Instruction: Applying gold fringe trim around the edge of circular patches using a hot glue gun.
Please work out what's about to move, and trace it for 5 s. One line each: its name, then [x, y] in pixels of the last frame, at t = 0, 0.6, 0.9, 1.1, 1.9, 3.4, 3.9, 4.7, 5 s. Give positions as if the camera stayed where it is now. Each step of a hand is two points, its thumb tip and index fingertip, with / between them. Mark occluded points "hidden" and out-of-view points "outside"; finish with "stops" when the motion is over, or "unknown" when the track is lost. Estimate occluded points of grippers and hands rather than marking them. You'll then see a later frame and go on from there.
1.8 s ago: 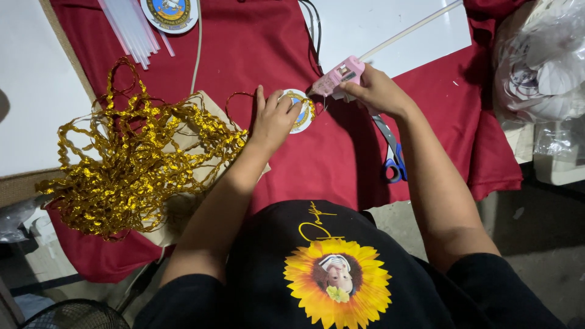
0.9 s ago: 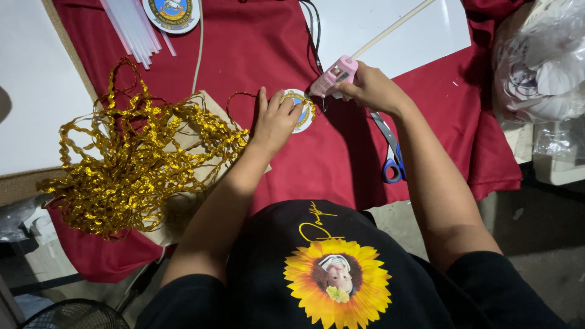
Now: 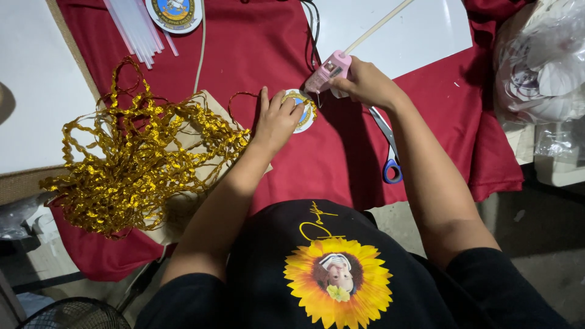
pink hot glue gun: [330, 71] [324, 69] [323, 68] [325, 68] [334, 72] [442, 41] [439, 48] stops
left hand: [295, 114]/[300, 103] [295, 112]/[300, 103] [295, 113]/[300, 103] [296, 113]/[300, 103] [294, 113]/[300, 103] [296, 95]/[294, 94] [296, 97]/[295, 97] [290, 92]/[287, 94] [289, 92]/[286, 92]
right hand: [332, 81]/[342, 74] [325, 79]/[336, 71] [325, 78]/[336, 69] [327, 79]/[338, 71] [335, 82]/[343, 78] [426, 72]/[444, 65] [318, 130]/[315, 109] [317, 124]/[312, 102] [317, 125]/[311, 102]

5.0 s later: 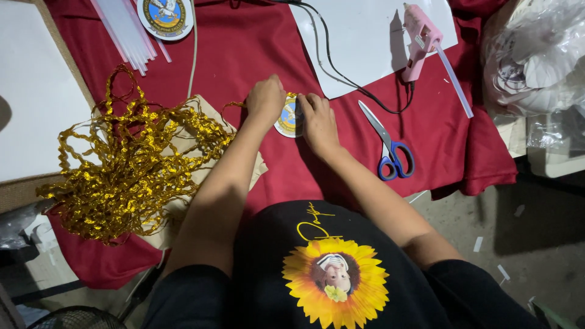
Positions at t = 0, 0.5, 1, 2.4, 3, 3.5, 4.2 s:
left hand: [280, 86]/[276, 87] [284, 91]/[278, 90] [283, 93]/[278, 93] [279, 97]/[275, 95] [281, 100]/[277, 94] [280, 104]/[283, 97] [281, 104]/[284, 98]
right hand: [308, 117]/[301, 94] [308, 115]/[299, 93] [307, 117]/[296, 94] [306, 116]/[292, 94] [308, 115]/[299, 94] [316, 102]/[317, 101] [300, 109]/[297, 97]

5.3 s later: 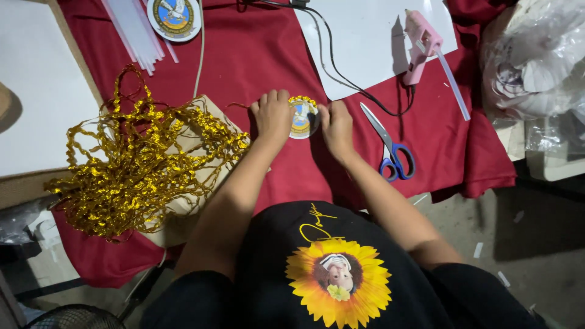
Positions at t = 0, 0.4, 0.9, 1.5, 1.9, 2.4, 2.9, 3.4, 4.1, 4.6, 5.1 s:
round eagle emblem patch: [301, 118] [302, 119] [305, 104] [324, 100] [315, 97] [318, 98] [313, 101] [316, 92] [327, 100] [322, 105] [301, 93]
gold fringe trim: [141, 168] [143, 165] [133, 168] [137, 178] [136, 176] [131, 175] [130, 174] [131, 173] [132, 169] stops
left hand: [294, 109]/[286, 97] [289, 105]/[287, 96] [294, 83]/[294, 79] [313, 74]/[310, 64] [311, 72]/[315, 67] [314, 79]/[317, 71] [315, 77]/[315, 70] [305, 69]/[307, 65] [306, 72]/[311, 73] [301, 78]/[306, 77] [276, 82]/[280, 83]
right hand: [322, 107]/[329, 113] [319, 112]/[325, 101] [311, 86]/[310, 86] [336, 75]/[334, 72] [328, 79]/[332, 72] [325, 74]/[330, 67] [318, 75]/[325, 68] [346, 67]/[352, 61] [380, 72]/[358, 80] [351, 74]/[339, 87] [327, 74]/[318, 86]

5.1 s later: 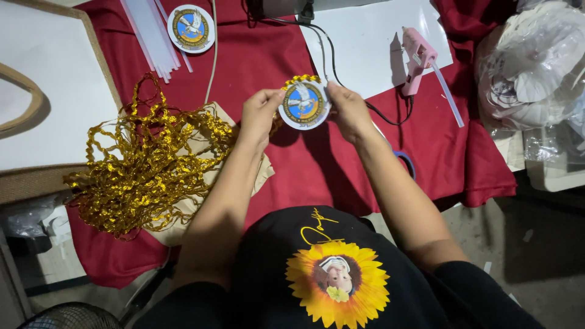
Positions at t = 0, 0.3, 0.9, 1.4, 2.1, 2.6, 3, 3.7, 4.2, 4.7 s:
round eagle emblem patch: [304, 103] [301, 101] [306, 89] [298, 84] [291, 129] [299, 126] [304, 126] [306, 127] [308, 127] [300, 125]
left hand: [282, 93]/[286, 94] [276, 97]/[281, 94] [297, 116]/[301, 107] [290, 107]/[291, 103] [279, 111]/[281, 108] [295, 106]/[294, 100] [294, 105]/[297, 101] [303, 114]/[305, 108] [301, 121]/[306, 112] [307, 127]/[308, 113]
right hand: [329, 85]/[321, 96] [315, 100]/[315, 108] [335, 96]/[335, 87] [342, 91]/[341, 86] [364, 79]/[360, 90] [311, 115]/[311, 117] [315, 117]/[319, 112] [316, 117]/[321, 114] [387, 112]/[391, 116] [421, 65]/[425, 61]

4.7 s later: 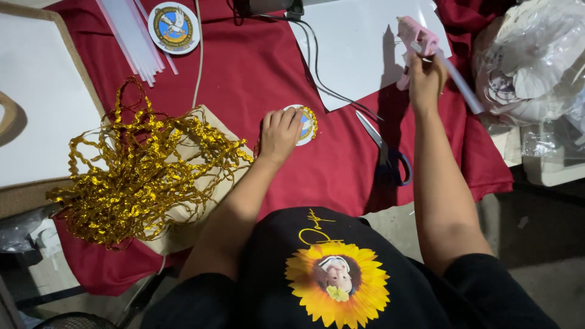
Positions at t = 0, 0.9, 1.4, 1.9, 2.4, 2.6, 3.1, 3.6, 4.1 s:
pink hot glue gun: [418, 42] [368, 64] [325, 88] [325, 89] [324, 89] [323, 88] [321, 87] stops
left hand: [301, 124]/[300, 110] [291, 127]/[296, 113] stops
right hand: [415, 57]/[419, 52] [372, 77]/[367, 71] [329, 96]/[337, 88] [330, 95]/[336, 88] [329, 95]/[336, 89] [328, 93]/[335, 89] [325, 93]/[334, 87] [324, 92]/[331, 85] [322, 91]/[327, 84]

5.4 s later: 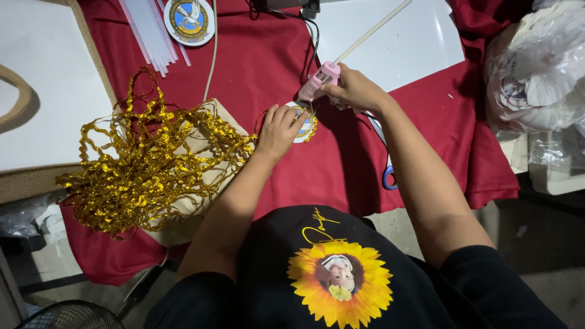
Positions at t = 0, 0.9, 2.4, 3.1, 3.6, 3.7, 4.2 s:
pink hot glue gun: [321, 81] [330, 83] [429, 50] [418, 60] stops
left hand: [296, 125]/[305, 111] [296, 124]/[305, 111] [300, 119]/[305, 108] [303, 107]/[303, 103] [304, 103]/[299, 106] [303, 101]/[298, 105] [299, 97]/[293, 102]
right hand: [324, 87]/[333, 80] [332, 87]/[337, 82] [418, 68]/[429, 61] [321, 136]/[321, 120] [316, 131]/[314, 114] [317, 131]/[314, 114] [317, 129]/[313, 108]

